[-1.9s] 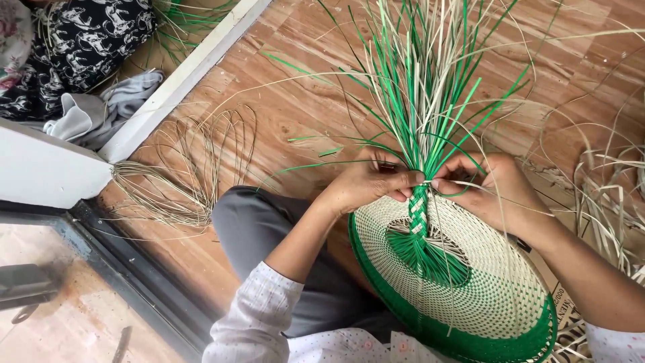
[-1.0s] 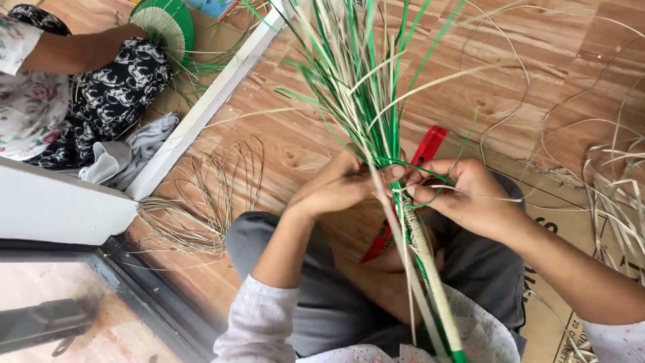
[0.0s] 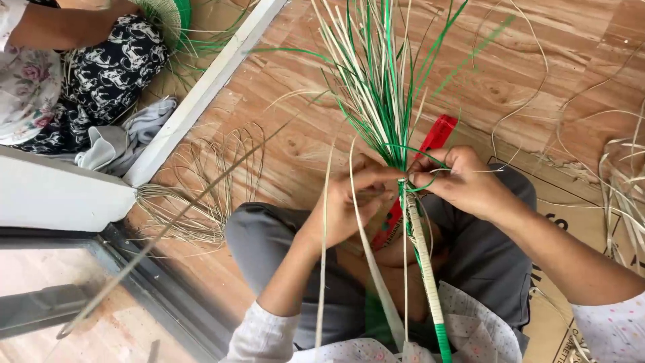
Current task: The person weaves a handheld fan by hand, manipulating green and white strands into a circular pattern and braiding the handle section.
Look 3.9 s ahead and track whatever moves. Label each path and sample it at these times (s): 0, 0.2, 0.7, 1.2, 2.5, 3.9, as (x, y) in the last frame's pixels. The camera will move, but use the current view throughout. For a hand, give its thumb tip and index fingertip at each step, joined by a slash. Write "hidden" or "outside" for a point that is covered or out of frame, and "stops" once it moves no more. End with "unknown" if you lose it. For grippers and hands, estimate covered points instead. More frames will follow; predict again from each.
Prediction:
green and white woven fan: (417, 237) (419, 242) (415, 242) (404, 235) (392, 229) (403, 232)
left hand: (394, 197)/(400, 180) (396, 183)/(406, 176) (390, 193)/(397, 189) (389, 162)/(377, 158) (390, 169)/(393, 162) (408, 164)/(405, 165)
right hand: (408, 180)/(409, 177) (407, 182)/(406, 178) (403, 175)/(401, 175) (398, 175)/(397, 174) (395, 166)/(399, 163) (409, 154)/(411, 148)

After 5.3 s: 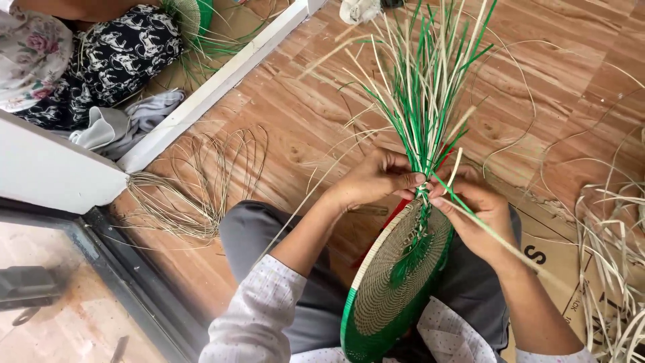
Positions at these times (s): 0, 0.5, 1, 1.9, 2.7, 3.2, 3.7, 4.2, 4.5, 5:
green and white woven fan: (413, 245) (415, 243) (420, 244) (419, 239) (388, 230) (401, 234) (396, 243) (392, 247) (385, 245) (393, 245)
left hand: (424, 181)/(425, 179) (430, 183)/(430, 183) (438, 185)/(436, 181) (424, 175)/(419, 182) (415, 90)/(385, 129) (431, 144)/(405, 138) (406, 185)/(410, 179) (398, 197)/(400, 184) (401, 197)/(401, 181) (402, 197)/(399, 193)
right hand: (432, 198)/(432, 195) (437, 188)/(443, 182) (443, 167)/(452, 155) (439, 179)/(438, 180) (396, 164)/(398, 165) (403, 173)/(407, 174) (412, 182)/(416, 184) (413, 185)/(416, 184) (414, 181)/(417, 183) (421, 188)/(416, 179)

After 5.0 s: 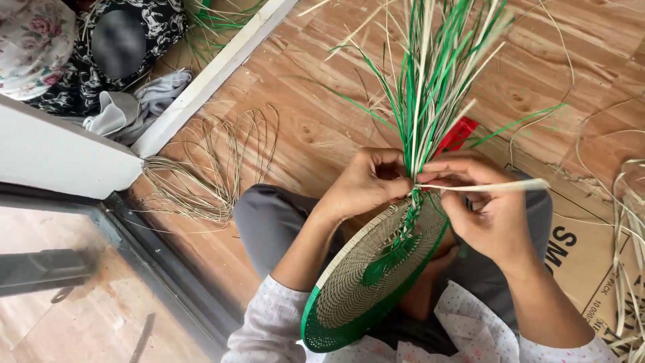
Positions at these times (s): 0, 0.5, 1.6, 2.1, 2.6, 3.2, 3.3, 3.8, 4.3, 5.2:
left hand: (412, 187)/(409, 183) (419, 190)/(415, 187) (418, 186)/(420, 179) (415, 184)/(418, 176) (417, 186)/(421, 177) (407, 179)/(403, 176) (409, 180)/(406, 177) (416, 185)/(413, 181) (417, 184)/(416, 179) (411, 180)/(411, 176)
right hand: (432, 179)/(427, 169) (437, 172)/(445, 160) (436, 188)/(433, 180) (436, 193)/(445, 185) (434, 187)/(439, 180) (415, 183)/(419, 182) (421, 183)/(423, 183) (430, 180)/(428, 172) (426, 176)/(431, 169) (429, 186)/(425, 181)

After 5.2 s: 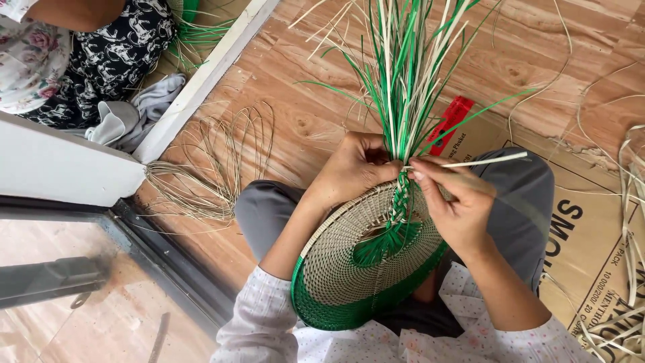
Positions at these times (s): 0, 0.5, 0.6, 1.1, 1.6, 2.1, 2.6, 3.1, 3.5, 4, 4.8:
green and white woven fan: (392, 228) (393, 226) (391, 226) (388, 227) (391, 228) (404, 224) (433, 233) (431, 232) (429, 236) (428, 240) (433, 236)
left hand: (401, 168)/(401, 163) (401, 171)/(399, 165) (407, 176)/(399, 166) (394, 162)/(380, 166) (397, 170)/(391, 175) (391, 171)/(393, 171) (435, 174)/(426, 176) (439, 171)/(414, 171) (439, 176)/(429, 177) (441, 174)/(440, 175) (440, 171)/(439, 172)
right hand: (417, 172)/(412, 167) (414, 165)/(423, 161) (408, 165)/(423, 162) (403, 164)/(433, 158) (410, 165)/(408, 157) (422, 159)/(426, 155) (481, 165)/(476, 177) (590, 198)/(623, 188) (446, 196)/(439, 196) (449, 184)/(446, 178) (465, 174)/(469, 163)

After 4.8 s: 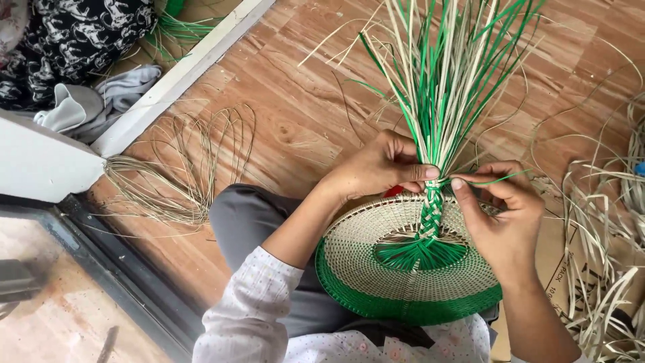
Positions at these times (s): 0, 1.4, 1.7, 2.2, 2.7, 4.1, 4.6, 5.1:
left hand: (437, 178)/(434, 179) (437, 181)/(426, 186) (438, 178)/(431, 184) (439, 182)/(426, 185) (434, 181)/(425, 184) (440, 187)/(442, 181) (425, 180)/(427, 163) (439, 165)/(428, 173)
right hand: (457, 183)/(461, 173) (482, 175)/(468, 156) (451, 186)/(464, 171) (443, 185)/(445, 189) (451, 179)/(444, 177) (444, 162)/(449, 154) (457, 192)/(458, 168) (435, 185)/(432, 185)

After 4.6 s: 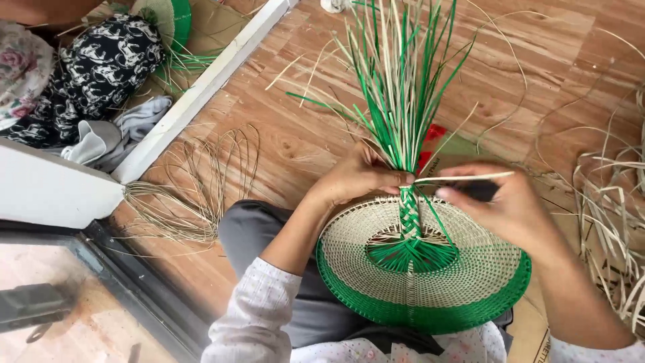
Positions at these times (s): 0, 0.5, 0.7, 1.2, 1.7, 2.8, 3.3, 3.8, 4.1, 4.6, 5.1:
left hand: (411, 186)/(413, 170) (420, 171)/(411, 179) (430, 176)/(415, 190) (420, 184)/(393, 197) (405, 187)/(399, 184) (398, 195)/(388, 169) (407, 183)/(412, 179) (402, 166)/(402, 163) (398, 165)/(399, 161) (391, 183)/(358, 156) (391, 180)/(359, 164)
right hand: (441, 195)/(439, 173) (421, 191)/(419, 191) (424, 192)/(424, 193) (421, 194)/(422, 199) (415, 190)/(414, 191) (414, 184)/(414, 187) (408, 189)/(407, 191) (415, 180)/(416, 180) (404, 184)/(407, 183) (399, 188)/(399, 187) (410, 204)/(408, 203)

